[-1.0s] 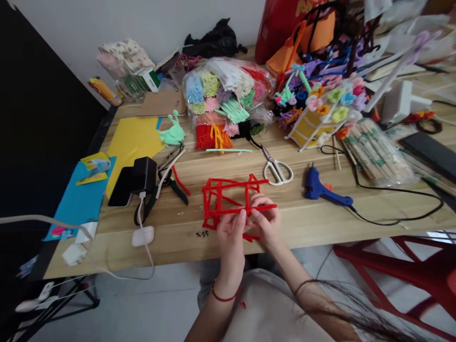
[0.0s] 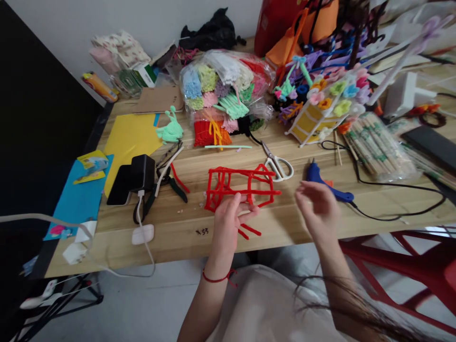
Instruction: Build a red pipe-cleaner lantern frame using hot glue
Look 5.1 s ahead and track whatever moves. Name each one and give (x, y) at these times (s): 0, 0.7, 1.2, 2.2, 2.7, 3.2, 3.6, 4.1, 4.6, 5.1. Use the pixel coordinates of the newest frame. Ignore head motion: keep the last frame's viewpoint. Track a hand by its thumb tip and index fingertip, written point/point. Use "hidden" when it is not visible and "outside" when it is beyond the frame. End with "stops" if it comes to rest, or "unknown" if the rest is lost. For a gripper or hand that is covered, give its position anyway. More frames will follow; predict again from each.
blue hot glue gun: (322, 185) (342, 192) (297, 215) (300, 213) (324, 202) (318, 198) stops
left hand: (241, 193)/(248, 201) (252, 204)/(243, 199) (254, 205)/(238, 194) (257, 206)/(239, 194) (256, 206)/(238, 195) (253, 209)/(237, 196) (248, 212)/(236, 199) (241, 216)/(232, 210) (241, 219)/(243, 214) (241, 219)/(244, 214)
right hand: (300, 197)/(303, 183) (329, 202)/(330, 196) (292, 225)/(285, 225) (293, 224)/(290, 221) (315, 210)/(325, 195) (264, 217)/(265, 193) (250, 212)/(244, 200) (255, 218)/(252, 211) (256, 224)/(253, 219) (259, 221)/(253, 216)

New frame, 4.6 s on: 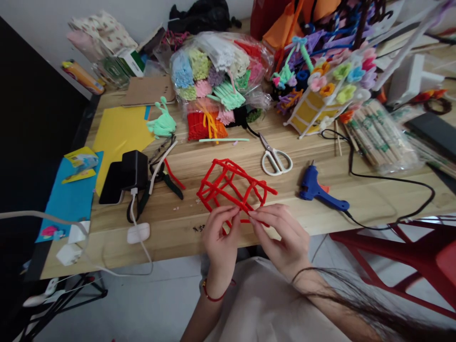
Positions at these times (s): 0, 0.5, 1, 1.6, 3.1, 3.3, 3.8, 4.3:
red pipe-cleaner lantern frame: (234, 190) (233, 189) (232, 189) (232, 188) (225, 197) stops
left hand: (238, 216)/(240, 211) (238, 216)/(241, 212) (238, 215)/(237, 210) (238, 214)/(234, 213) (213, 221)/(210, 215) (206, 221)/(204, 217) (210, 224)/(222, 212) (210, 225)/(226, 213)
right hand: (254, 222)/(251, 218) (256, 219)/(251, 214) (258, 218)/(249, 214) (256, 219)/(248, 215) (248, 206)/(243, 197) (244, 219)/(242, 208) (248, 225)/(238, 211) (250, 226)/(238, 221)

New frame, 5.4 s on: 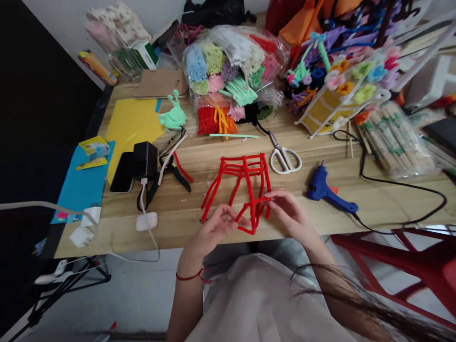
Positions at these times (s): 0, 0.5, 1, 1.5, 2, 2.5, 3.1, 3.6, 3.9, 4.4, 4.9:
red pipe-cleaner lantern frame: (242, 188) (246, 185) (249, 184) (248, 184) (242, 180) (246, 175) (248, 191) (249, 184) (250, 185) (254, 182) (254, 182)
left hand: (235, 223)/(237, 219) (231, 213)/(238, 206) (249, 243)/(245, 209) (251, 232)/(247, 211) (231, 188)/(232, 185) (231, 186)/(224, 165) (227, 204)/(228, 196) (237, 221)/(233, 187) (239, 213)/(245, 193) (249, 218)/(245, 184) (222, 196)/(224, 176)
right hand: (271, 204)/(266, 198) (275, 205)/(270, 199) (281, 196)/(275, 190) (282, 196)/(276, 187) (270, 203)/(265, 196) (269, 196)/(268, 190) (279, 201)/(271, 195) (277, 200)/(276, 193) (273, 206)/(277, 195) (296, 199)/(294, 179) (406, 83)/(343, 124)

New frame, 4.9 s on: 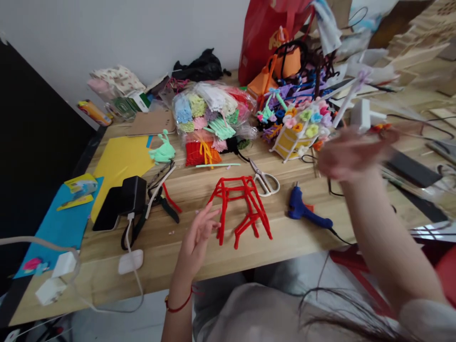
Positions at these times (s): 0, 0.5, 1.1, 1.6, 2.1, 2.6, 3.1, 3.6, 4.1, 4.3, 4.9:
left hand: (209, 226)/(210, 205) (207, 224)/(209, 207) (208, 219)/(210, 205) (202, 221)/(203, 208) (203, 223)/(206, 211) (203, 219)/(208, 205) (203, 224)/(208, 211) (204, 223)/(210, 212) (198, 227)/(204, 211) (202, 213)/(201, 199) (209, 201)/(210, 202)
right hand: (322, 135)/(297, 157) (262, 106)/(257, 128) (245, 125)/(246, 132) (249, 128)/(247, 143) unknown

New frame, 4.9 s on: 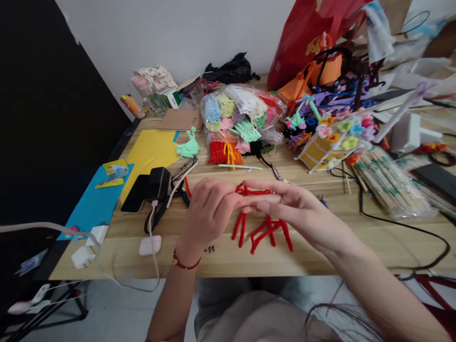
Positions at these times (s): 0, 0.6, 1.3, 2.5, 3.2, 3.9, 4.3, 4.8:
left hand: (240, 200)/(240, 201) (179, 210)/(186, 214) (204, 211)/(206, 208) (243, 214)/(258, 201) (257, 220)/(256, 219) (226, 251)/(232, 258) (227, 239)/(230, 238) (225, 242)/(230, 239)
right hand: (259, 203)/(246, 184) (274, 190)/(268, 169) (273, 209)/(256, 183) (272, 204)/(258, 183) (256, 214)/(259, 195) (231, 254)/(233, 236) (234, 237)/(236, 242) (236, 237)/(236, 247)

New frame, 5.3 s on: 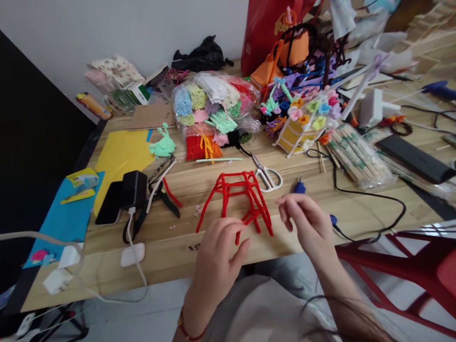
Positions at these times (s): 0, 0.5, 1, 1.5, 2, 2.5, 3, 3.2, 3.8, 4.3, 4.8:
red pipe-cleaner lantern frame: (237, 201) (237, 206) (242, 216) (246, 215) (246, 212) (242, 210) (244, 210) (244, 209) (243, 209) (244, 217) (241, 210)
left hand: (243, 240)/(245, 231) (234, 222)/(239, 217) (232, 228)/(237, 221) (237, 233)/(245, 227) (239, 228)/(248, 225) (234, 225)/(240, 221) (236, 224)/(240, 225) (236, 223)/(240, 224) (229, 224)/(229, 220) (246, 236)/(248, 244) (249, 234)/(245, 238)
right hand: (284, 205)/(274, 206) (258, 222)/(249, 217) (253, 225)/(253, 217) (253, 230)/(253, 222) (254, 231)/(251, 223) (256, 228)/(250, 214) (247, 224)/(243, 218) (248, 223)/(245, 214) (268, 215)/(268, 214) (263, 216)/(269, 219) (261, 222)/(263, 223)

